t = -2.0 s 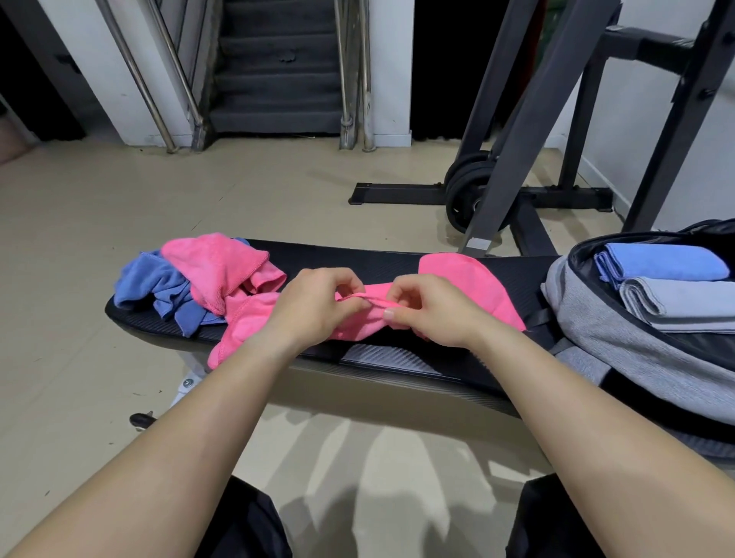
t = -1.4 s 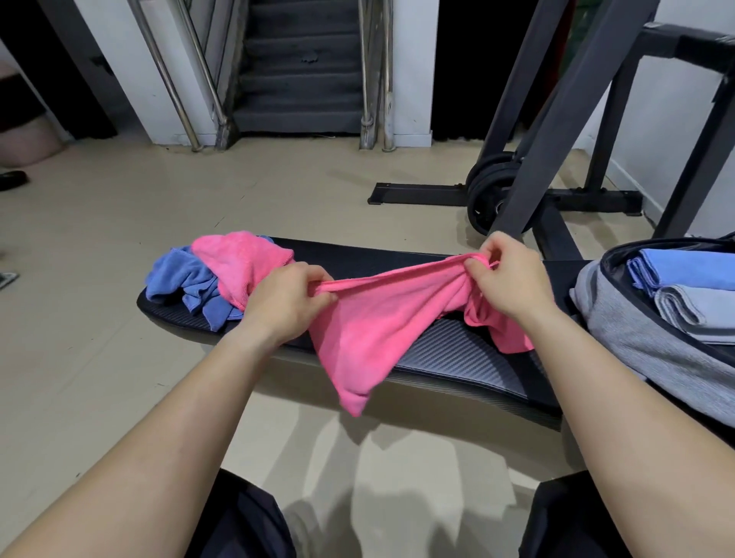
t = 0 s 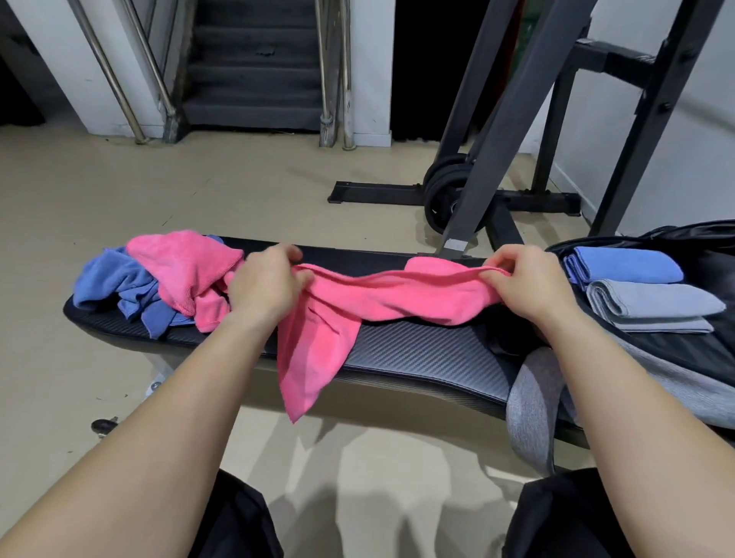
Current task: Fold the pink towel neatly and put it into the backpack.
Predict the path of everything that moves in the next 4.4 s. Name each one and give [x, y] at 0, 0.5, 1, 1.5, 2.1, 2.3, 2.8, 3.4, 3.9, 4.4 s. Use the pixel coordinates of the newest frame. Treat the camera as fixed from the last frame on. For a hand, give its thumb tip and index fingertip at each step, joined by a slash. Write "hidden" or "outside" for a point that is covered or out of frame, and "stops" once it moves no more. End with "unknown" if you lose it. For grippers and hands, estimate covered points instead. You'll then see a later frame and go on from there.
pink towel: [362, 299] [377, 310] [372, 312] [366, 332] [367, 338] [366, 337] [369, 336] [427, 277] [398, 280] [388, 216]
left hand: [310, 272]/[302, 255] [390, 281]/[388, 283] [361, 289]/[365, 289] [380, 309]/[381, 299] [391, 295]/[383, 297] [396, 293]/[384, 297] [395, 293]/[381, 304] [340, 322]/[340, 316] [288, 251]/[284, 241] [211, 73]/[208, 82]
right hand: [479, 272]/[482, 276] [416, 280]/[422, 284] [452, 263]/[456, 271] [391, 289]/[397, 290] [400, 292]/[393, 296] [397, 294]/[390, 296] [400, 295]/[398, 292] [514, 110]/[500, 116] [521, 130]/[507, 139] [582, 44]/[570, 58]

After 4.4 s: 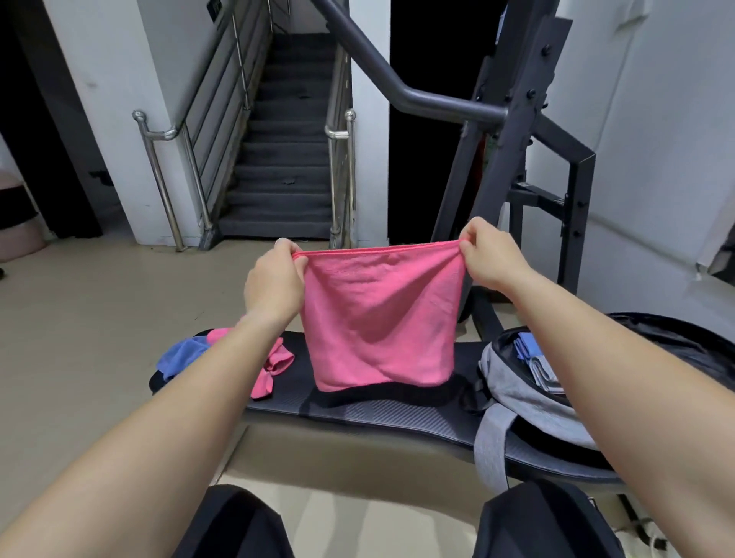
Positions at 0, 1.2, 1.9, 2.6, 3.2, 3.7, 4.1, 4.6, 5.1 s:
pink towel: [382, 316] [390, 316] [386, 369] [379, 369] [380, 372] [381, 375] [379, 376] [366, 389] [371, 387]
left hand: [301, 255]/[296, 256] [314, 264]/[305, 269] [334, 308]/[329, 314] [322, 369]/[321, 368] [322, 390]/[323, 391] [372, 354]/[371, 345] [364, 369]/[352, 348] [326, 377]/[322, 370] [324, 378]/[312, 380]
right hand: [467, 240]/[463, 244] [463, 266]/[466, 281] [449, 314]/[439, 317] [436, 359]/[438, 357] [442, 386]/[435, 371] [391, 358]/[390, 344] [391, 371]/[406, 350] [381, 388]/[380, 362] [379, 400]/[379, 371]

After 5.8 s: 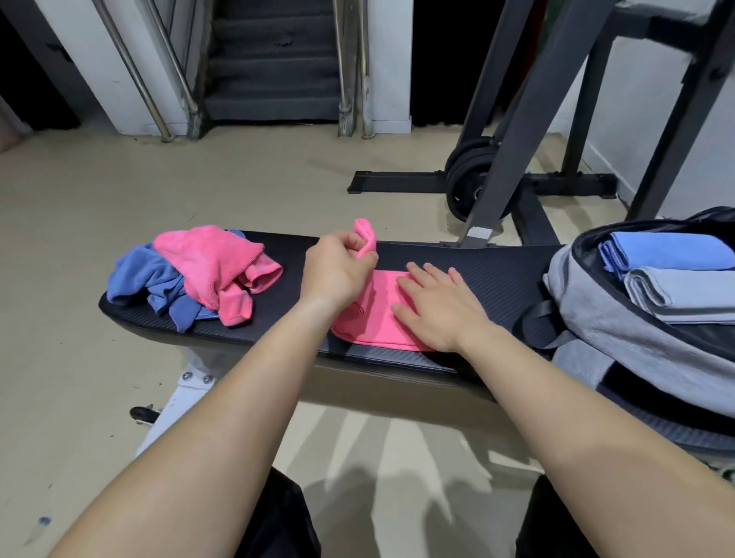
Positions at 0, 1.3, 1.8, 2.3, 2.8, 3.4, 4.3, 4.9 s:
pink towel: [382, 306] [406, 309] [382, 315] [383, 315] [383, 313] [385, 317] [370, 333] [391, 332]
left hand: [371, 253]/[369, 252] [397, 295]/[394, 267] [364, 290]/[327, 273] [361, 293]/[341, 276] [349, 294]/[346, 285] [347, 309]/[343, 295] [356, 328]/[343, 338] [373, 300]/[367, 297]
right hand: [393, 301]/[398, 272] [412, 306]/[419, 271] [404, 313]/[419, 300] [395, 316]/[408, 245] [409, 301]/[412, 289] [425, 306]/[423, 296] [385, 309]/[402, 302] [396, 312]/[398, 289]

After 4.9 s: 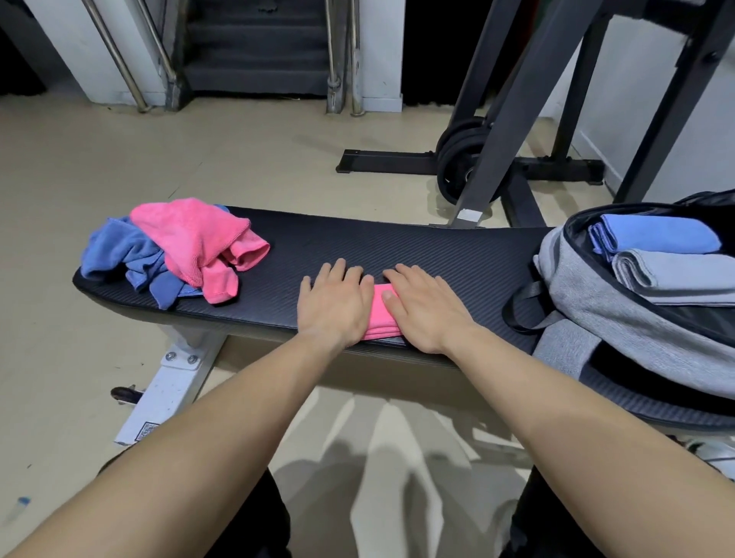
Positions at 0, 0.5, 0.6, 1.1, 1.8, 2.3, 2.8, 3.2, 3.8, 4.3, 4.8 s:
pink towel: [381, 312] [382, 314] [383, 314] [381, 322] outside outside outside [721, 319] [697, 311] [694, 311] [686, 305]
left hand: [363, 279]/[357, 277] [368, 283]/[360, 263] [368, 285]/[362, 265] [368, 310]/[353, 299] [674, 251]/[674, 216] [704, 321]/[695, 293] [686, 308]/[674, 269] [672, 308]/[695, 283] [678, 297]/[676, 262] [670, 262]/[645, 249] [660, 287]/[646, 253]
right hand: [387, 291]/[389, 268] [386, 278]/[388, 271] [387, 282]/[389, 264] [385, 317]/[395, 296] outside outside [734, 311]/outside outside/[717, 285] [684, 313]/[679, 258] [667, 299]/[666, 253] [660, 290]/[661, 248]

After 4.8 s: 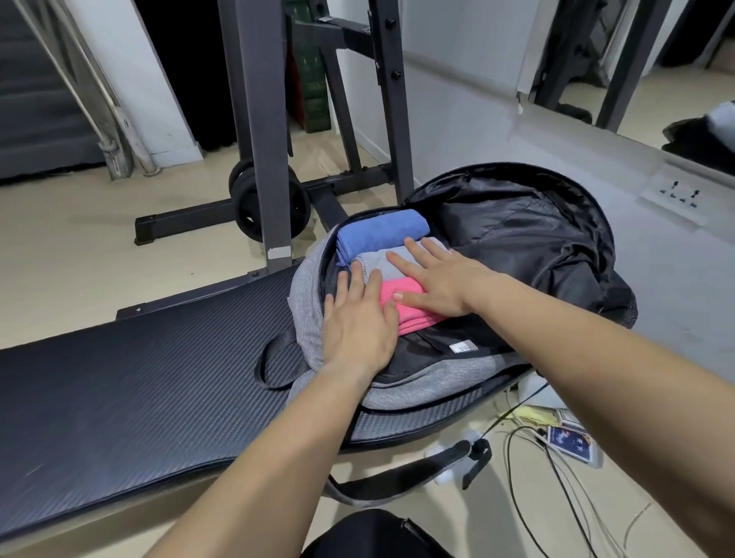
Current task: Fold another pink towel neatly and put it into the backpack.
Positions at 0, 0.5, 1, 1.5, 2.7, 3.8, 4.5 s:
pink towel: [408, 307] [376, 323] stops
pink towel: outside outside outside outside [140, 402] [153, 378] [172, 274]
left hand: [387, 296]/[373, 266] [368, 277]/[349, 246] outside outside outside/[8, 416] outside outside
right hand: [395, 296]/[391, 252] [373, 282]/[376, 235] outside/[25, 324] outside [73, 409]/[37, 383] outside outside

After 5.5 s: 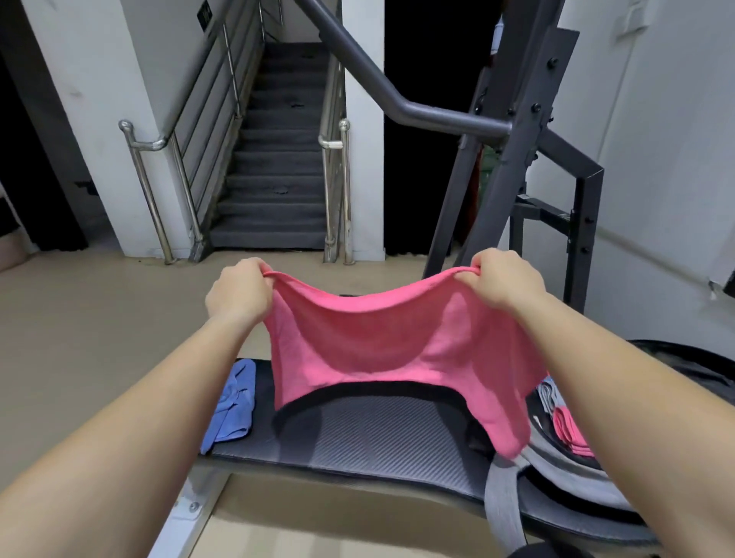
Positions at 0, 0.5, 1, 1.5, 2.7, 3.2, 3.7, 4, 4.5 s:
pink towel: [408, 343] [392, 412] [404, 416] [410, 418] [410, 446] [428, 436] [429, 388] [414, 384] [413, 396]
left hand: [266, 273]/[272, 276] [378, 421]/[378, 393] [370, 402]/[369, 401] [362, 409]/[357, 400] [395, 411]/[378, 414] [393, 408]/[381, 420] [389, 412]/[385, 421] [386, 361]/[370, 356] [373, 358]/[383, 355]
right hand: [456, 272]/[475, 284] [402, 402]/[403, 410] [412, 411]/[416, 405] [429, 402]/[458, 411] [401, 418]/[389, 418] [407, 388]/[402, 392] [432, 270]/[424, 274] [406, 293]/[398, 300] [395, 301]/[389, 307]

